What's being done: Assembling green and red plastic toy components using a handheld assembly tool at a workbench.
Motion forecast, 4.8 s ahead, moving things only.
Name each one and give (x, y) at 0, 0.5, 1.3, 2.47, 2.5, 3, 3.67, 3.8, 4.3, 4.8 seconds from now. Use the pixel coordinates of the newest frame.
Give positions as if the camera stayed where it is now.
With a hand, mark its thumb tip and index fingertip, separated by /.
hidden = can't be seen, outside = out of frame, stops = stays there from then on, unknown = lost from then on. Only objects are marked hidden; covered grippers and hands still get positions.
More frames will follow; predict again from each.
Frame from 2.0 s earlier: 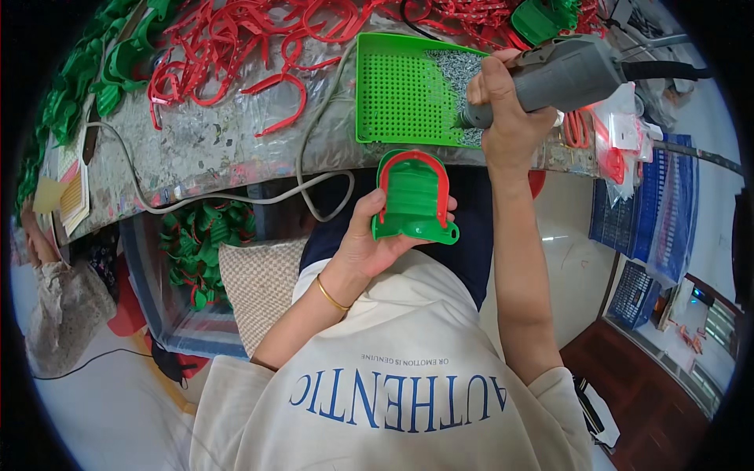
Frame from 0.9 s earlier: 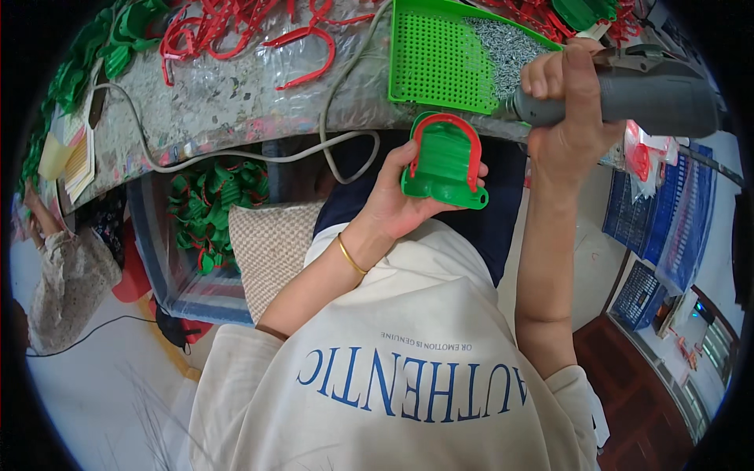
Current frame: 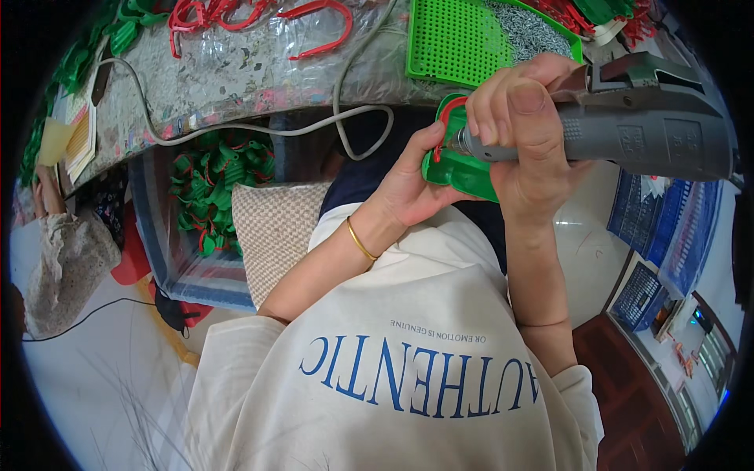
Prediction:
green plastic toy saddle: (603, 9) (603, 9) (603, 9) (623, 40) (624, 45) (458, 178) (391, 166) (384, 155) (409, 134) (470, 124)
red U-shaped plastic rail: (344, 12) (344, 12) (344, 12) (344, 12) (344, 12) (344, 12) (304, 20) (326, 13) (432, 89) (510, 70)
left hand: (436, 118)/(476, 121) (435, 117)/(470, 118) (208, 196)/(221, 196) (418, 169)/(433, 159) (420, 170)/(435, 160) (419, 128)/(476, 143) (347, 141)/(413, 140) (338, 133)/(403, 127) (356, 108)/(443, 114) (442, 96)/(505, 110)
right hand: (511, 89)/(516, 89) (513, 78)/(527, 65) unknown

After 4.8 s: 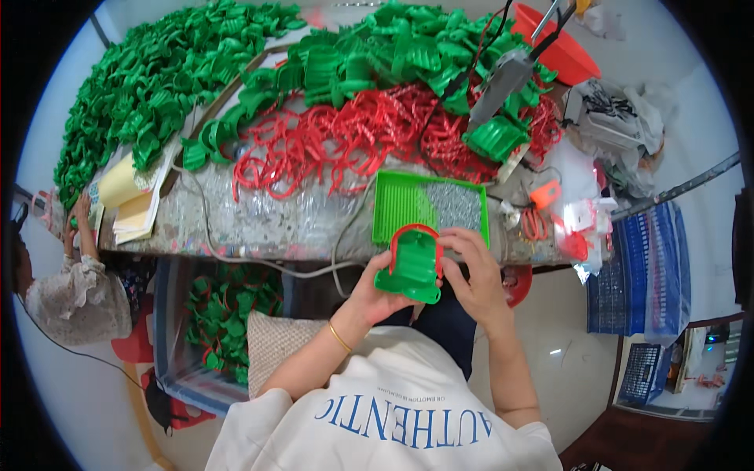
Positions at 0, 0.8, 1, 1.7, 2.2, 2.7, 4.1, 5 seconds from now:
gray electric screwdriver: (501, 87) (501, 87) (501, 87) (501, 87) (501, 87) (501, 87) (458, 173) (457, 176)
green plastic toy saddle: (412, 266) (428, 246) (425, 249) (431, 253) (431, 257) (417, 275) (418, 280) hidden
red U-shaped plastic rail: (416, 228) (439, 209) (435, 216) (436, 221) (434, 226) (418, 240) (418, 244) hidden
left hand: (386, 249)/(426, 251) (413, 245)/(423, 217) (409, 249)/(418, 220) (425, 255)/(421, 221) (429, 260)/(424, 224) (396, 257)/(434, 261) (394, 256)/(435, 264) unknown
right hand: (446, 261)/(446, 241) (456, 234)/(456, 230) (450, 242)/(450, 238) (449, 246)/(450, 243) (447, 251)/(449, 249) (481, 200)/(490, 187) (438, 173)/(443, 169) (443, 169)/(449, 164)

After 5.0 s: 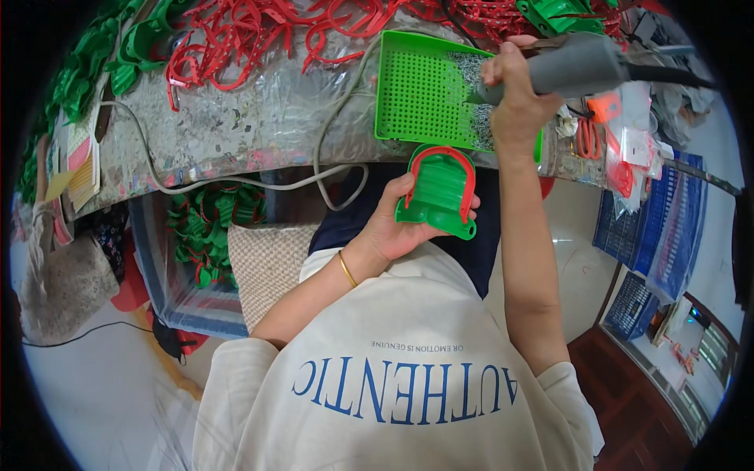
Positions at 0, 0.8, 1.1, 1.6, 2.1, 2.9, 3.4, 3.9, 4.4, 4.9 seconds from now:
gray electric screwdriver: (556, 73) (572, 123) (580, 149) (567, 68) (544, 63) (610, 129) (597, 197) (588, 215) (608, 111) (543, 60)
green plastic toy saddle: hidden (441, 194) (442, 194) (437, 193) (435, 192) (435, 191) (433, 198) (429, 194) (426, 203) (423, 199)
red U-shaped plastic rail: hidden (447, 153) (447, 150) (444, 148) (441, 148) (439, 147) (438, 153) (432, 147) (431, 159) (426, 156)
right hand: (501, 44)/(509, 39) (504, 95)/(506, 85) (510, 111)/(510, 102) (512, 43)/(517, 32) (491, 41)/(498, 37) (570, 107)/(553, 63) (541, 181)/(535, 150) (527, 183)/(523, 182) (549, 79)/(543, 58) (488, 42)/(495, 37)

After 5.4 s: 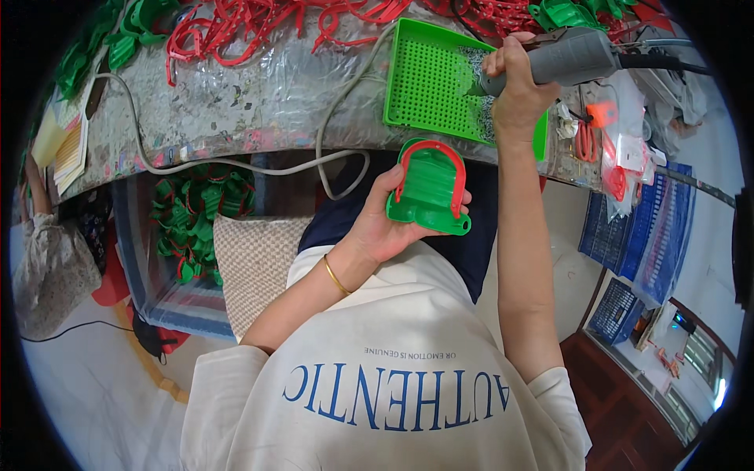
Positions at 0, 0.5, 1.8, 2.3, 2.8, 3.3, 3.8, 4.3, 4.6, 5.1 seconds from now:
gray electric screwdriver: (554, 64) (540, 246) (361, 321) hidden hidden hidden hidden hidden hidden hidden
green plastic toy saddle: (429, 188) (439, 193) (437, 218) hidden hidden hidden hidden hidden hidden hidden
red U-shaped plastic rail: (435, 145) (443, 144) (451, 163) hidden hidden hidden hidden hidden hidden hidden
green plastic toy saddle: hidden hidden hidden hidden outside outside (392, 14) (341, 133) (333, 134) (327, 117)
red U-shaped plastic rail: (328, 18) (328, 18) (328, 18) (328, 18) (328, 18) (328, 18) (328, 18) (328, 18) (344, 15) (339, 5)
left hand: (397, 157)/(452, 165) (406, 158)/(457, 165) (416, 175)/(446, 168) (176, 213)/(195, 214) outside outside (362, 83)/(377, 72) (289, 123)/(351, 110) (287, 125)/(347, 110) (289, 129)/(330, 91)
right hand: (503, 40)/(511, 36) (507, 135)/(513, 108) (552, 215)/(532, 163) (649, 78)/(629, 35) (644, 87)/(636, 54) (627, 115)/(626, 89) (415, 45)/(420, 18) (335, 104)/(339, 70) (354, 19)/(371, 9) (361, 36)/(371, 16)

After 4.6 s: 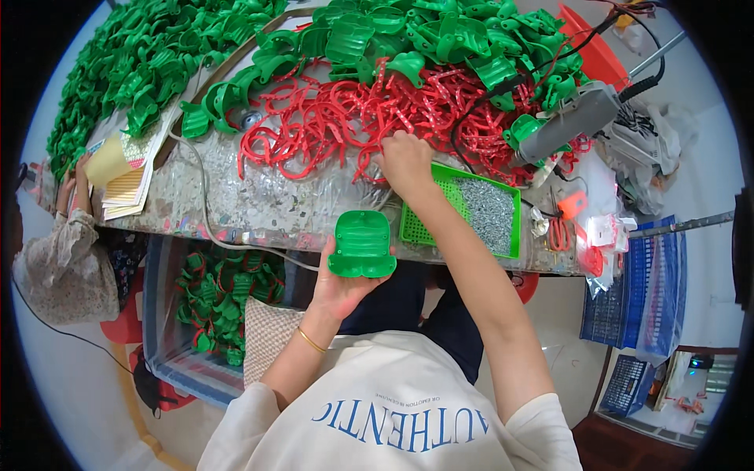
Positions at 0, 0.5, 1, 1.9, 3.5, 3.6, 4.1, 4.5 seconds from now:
green plastic toy saddle: (362, 245) (361, 233) (399, 291) (443, 330) (458, 295) (463, 290) (460, 270) (458, 260)
red U-shaped plastic rail: (370, 151) (375, 156) (413, 286) (454, 299) (463, 259) (468, 253) (477, 237) (475, 228)
left hand: (330, 235)/(371, 228) (337, 238)/(362, 214) (396, 261)/(428, 255) (427, 308)/(458, 305) (431, 272)/(466, 270) (445, 275)/(473, 266) (443, 277)/(463, 237) (448, 264)/(452, 225)
right hand: (377, 155)/(389, 146) (387, 180)/(393, 164) (421, 274)/(417, 264) (478, 308)/(481, 303) (487, 289)/(493, 280) (490, 283)/(495, 277) (490, 262)/(488, 259) (483, 254)/(480, 251)

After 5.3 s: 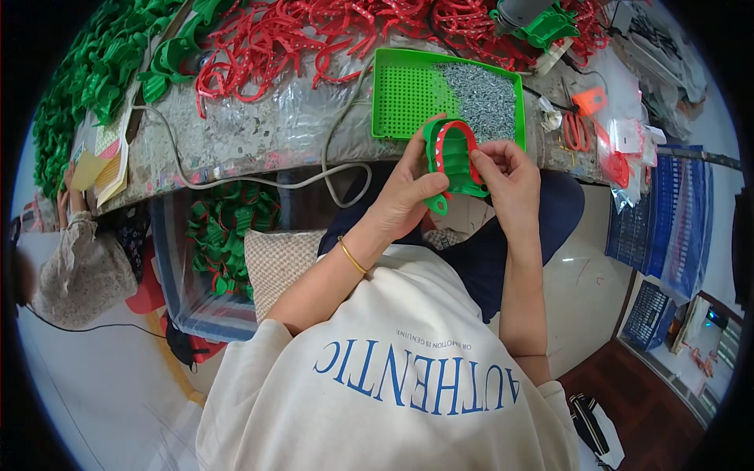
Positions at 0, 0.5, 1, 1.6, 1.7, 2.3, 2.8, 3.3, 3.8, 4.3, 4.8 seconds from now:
gray electric screwdriver: (518, 9) (518, 9) (518, 9) (582, 34) (567, 17) (502, 59) (503, 60) (504, 61) (505, 61) (537, 57) (535, 78)
green plastic toy saddle: (451, 162) (451, 168) (424, 188) (423, 167) stops
red U-shaped plastic rail: (456, 124) (459, 132) (426, 149) (423, 129) stops
left hand: (450, 178)/(441, 119) (454, 182)/(443, 123) (398, 181)/(437, 153) (391, 151)/(445, 150) stops
right hand: (475, 154)/(477, 153) (475, 160)/(478, 159) (542, 34)/(568, 25) (627, 120)/(559, 45) (585, 76)/(519, 13) (456, 50)/(459, 45) (453, 52)/(458, 49) (452, 51)/(458, 45) (453, 51)/(457, 47) (482, 38)/(487, 28) (467, 56)/(467, 46)

